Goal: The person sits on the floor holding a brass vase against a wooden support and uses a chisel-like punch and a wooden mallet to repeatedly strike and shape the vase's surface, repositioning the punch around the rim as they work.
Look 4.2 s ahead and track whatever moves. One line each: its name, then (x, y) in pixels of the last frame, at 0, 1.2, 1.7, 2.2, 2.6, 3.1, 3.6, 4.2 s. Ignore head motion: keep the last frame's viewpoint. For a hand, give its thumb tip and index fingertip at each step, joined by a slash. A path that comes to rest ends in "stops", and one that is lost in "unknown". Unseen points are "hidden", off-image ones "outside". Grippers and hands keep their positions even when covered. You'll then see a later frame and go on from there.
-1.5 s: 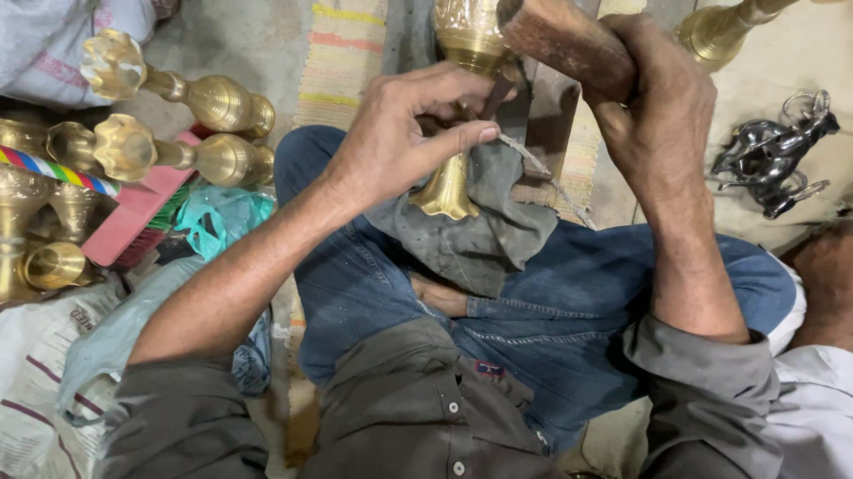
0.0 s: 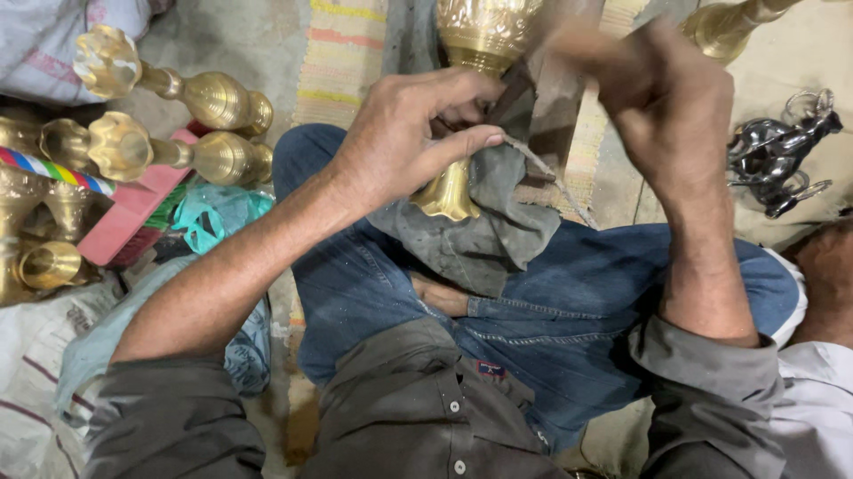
wooden mallet block: (606, 60) (608, 57) (642, 43) (646, 40) (648, 40) (651, 40) (682, 43) (655, 45)
right hand: (603, 89)/(626, 71) (601, 83)/(622, 67) (598, 88)/(617, 69) (601, 72)/(634, 56) (595, 86)/(623, 60) (596, 78)/(621, 59) (614, 61)/(636, 56) (633, 58)/(656, 43)

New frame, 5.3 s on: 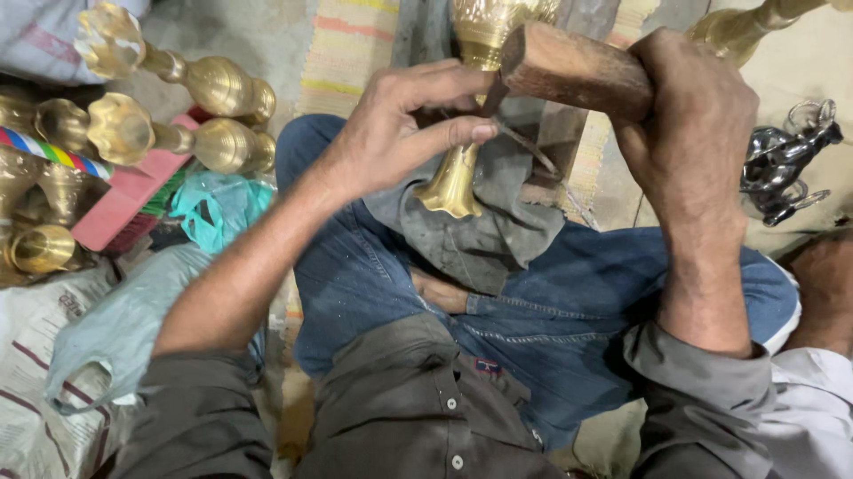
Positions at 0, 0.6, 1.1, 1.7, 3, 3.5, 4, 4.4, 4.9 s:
wooden mallet block: (586, 73) (575, 68) (632, 60) (650, 57) (660, 55) (606, 68) (593, 76) (582, 87) (604, 90)
metal chisel punch: (492, 101) (506, 130) (511, 126) (512, 123) (513, 116) (512, 117) (513, 116) (510, 119) (504, 114)
left hand: (492, 133)/(496, 85) (500, 157)/(497, 113) (503, 161)/(502, 118) (505, 157)/(504, 116) (503, 154)/(505, 109) (503, 153)/(504, 111) (502, 155)/(504, 114) (500, 155)/(502, 114) (493, 151)/(495, 101)
right hand: (618, 93)/(643, 74) (603, 100)/(614, 57) (625, 89)/(642, 77) (598, 92)/(619, 86) (595, 94)/(617, 84) (593, 95)/(615, 96) (594, 94)/(612, 90) (610, 110)/(634, 91) (621, 133)/(644, 92)

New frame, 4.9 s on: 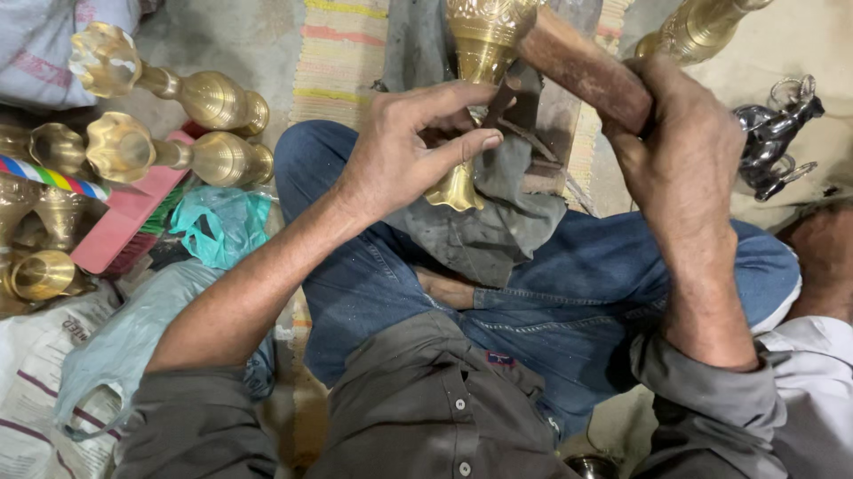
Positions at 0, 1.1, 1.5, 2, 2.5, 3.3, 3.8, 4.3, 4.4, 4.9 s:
wooden mallet block: (593, 76) (670, 62) (630, 80) (669, 61) (604, 84) (662, 76) (653, 71) (579, 91) (653, 76) (649, 74)
metal chisel punch: (498, 105) (500, 98) (500, 98) (499, 101) (495, 104) (496, 105) (488, 108) (481, 112) stops
left hand: (490, 142)/(489, 93) (493, 140)/(491, 89) (491, 140)/(491, 91) (489, 138)/(493, 92) (488, 141)/(491, 93) (482, 142)/(492, 94) (480, 143)/(497, 97) (475, 139)/(492, 91) stops
right hand: (612, 117)/(631, 75) (609, 103)/(649, 91) (615, 115)/(643, 84) (616, 114)/(647, 76) (606, 108)/(642, 96) (627, 123)/(647, 95) (608, 121)/(644, 87) (631, 118)/(649, 110) (629, 116)/(654, 94) (629, 115)/(651, 104)

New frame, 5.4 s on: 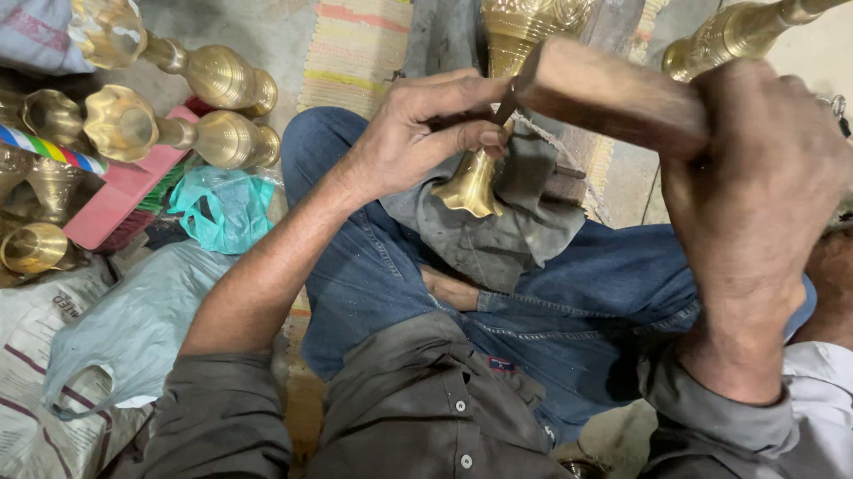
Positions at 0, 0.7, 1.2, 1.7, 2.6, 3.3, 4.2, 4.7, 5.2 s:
wooden mallet block: (620, 98) (665, 85) outside outside (627, 26) (632, 48) (624, 30) (704, 29) (697, 28)
metal chisel punch: (505, 109) (505, 108) (477, 87) (413, 101) (498, 108) (500, 107) (506, 97) (510, 93) (512, 88)
engraved brass vase: (513, 43) (513, 43) (521, 33) (525, 30) (529, 81) stops
left hand: (498, 136)/(524, 92) (493, 142)/(518, 96) (480, 118)/(494, 66) (439, 130)/(428, 80) (505, 131)/(494, 88) (508, 135)/(494, 92) (509, 130)/(498, 90) (511, 132)/(505, 83) (511, 131)/(504, 79)
right hand: (685, 127)/(707, 114) (679, 122)/(696, 102) (578, 32)/outside (577, 11)/outside (716, 70)/(736, 14) (705, 87)/(724, 59) (675, 83)/(706, 65) (656, 65)/(676, 39) (646, 67)/(688, 63)

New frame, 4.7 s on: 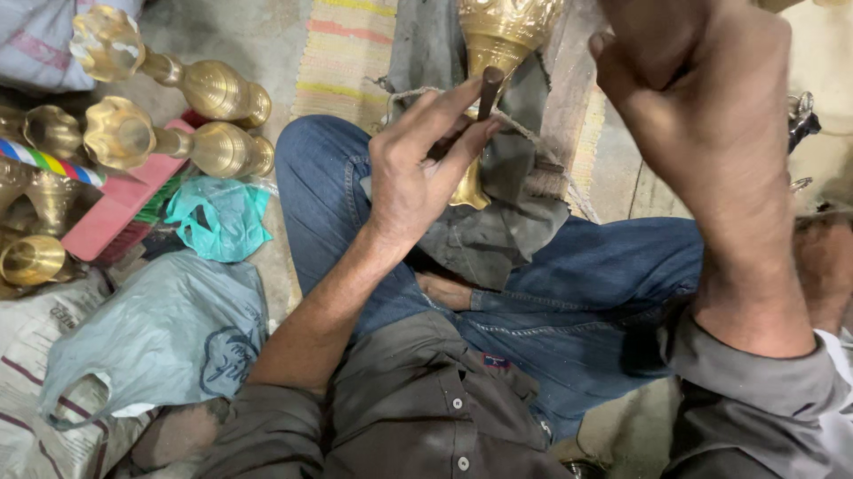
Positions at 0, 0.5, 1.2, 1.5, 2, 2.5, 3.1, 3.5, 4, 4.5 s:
wooden mallet block: (656, 29) (653, 30) (652, 31) (569, 54) (573, 49) (648, 20) outside (609, 1) (625, 19) (572, 48)
metal chisel punch: (488, 94) (490, 90) (490, 89) (489, 94) (490, 92) (490, 87) (415, 69) (429, 96) (495, 106) (502, 105)
left hand: (491, 132)/(483, 85) (491, 130)/(481, 82) (491, 131)/(480, 83) (492, 128)/(482, 77) (492, 131)/(484, 81) (493, 128)/(488, 81) (443, 104)/(439, 60) (449, 134)/(442, 89) (497, 138)/(487, 91) (501, 139)/(494, 97)
right hand: (617, 63)/(632, 39) (610, 66)/(648, 61) (612, 70)/(657, 70) (627, 76)/(650, 54) (612, 70)/(654, 65) (624, 70)/(644, 60) (539, 35)/(602, 13) (537, 19)/outside (639, 67)/(662, 1) (617, 76)/(633, 43)

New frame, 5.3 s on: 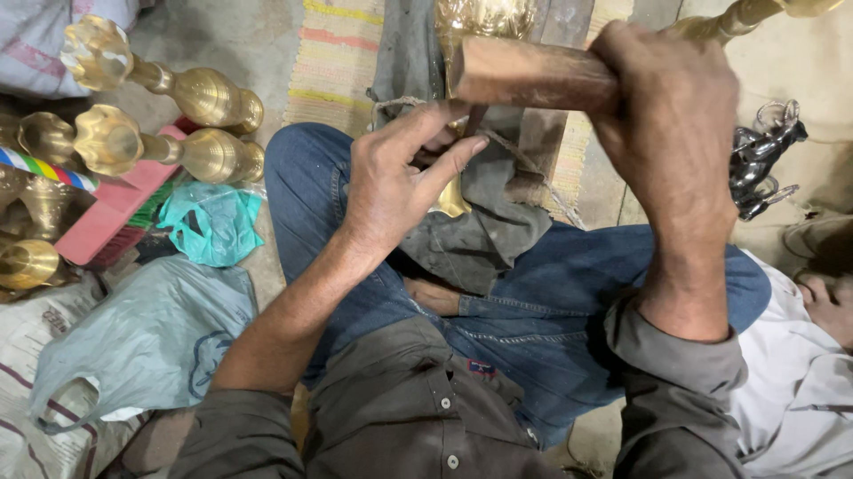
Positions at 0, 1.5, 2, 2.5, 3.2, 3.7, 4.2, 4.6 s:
wooden mallet block: (546, 77) (663, 38) (655, 36) (588, 54) (605, 52) (627, 45) (591, 58) (624, 42)
right hand: (595, 86)/(622, 65) (613, 68)/(638, 68) (586, 59)/(607, 83) (577, 89)/(613, 87) (567, 92)/(590, 76) (572, 88)/(590, 78) (558, 89)/(584, 77) (564, 86)/(587, 72)

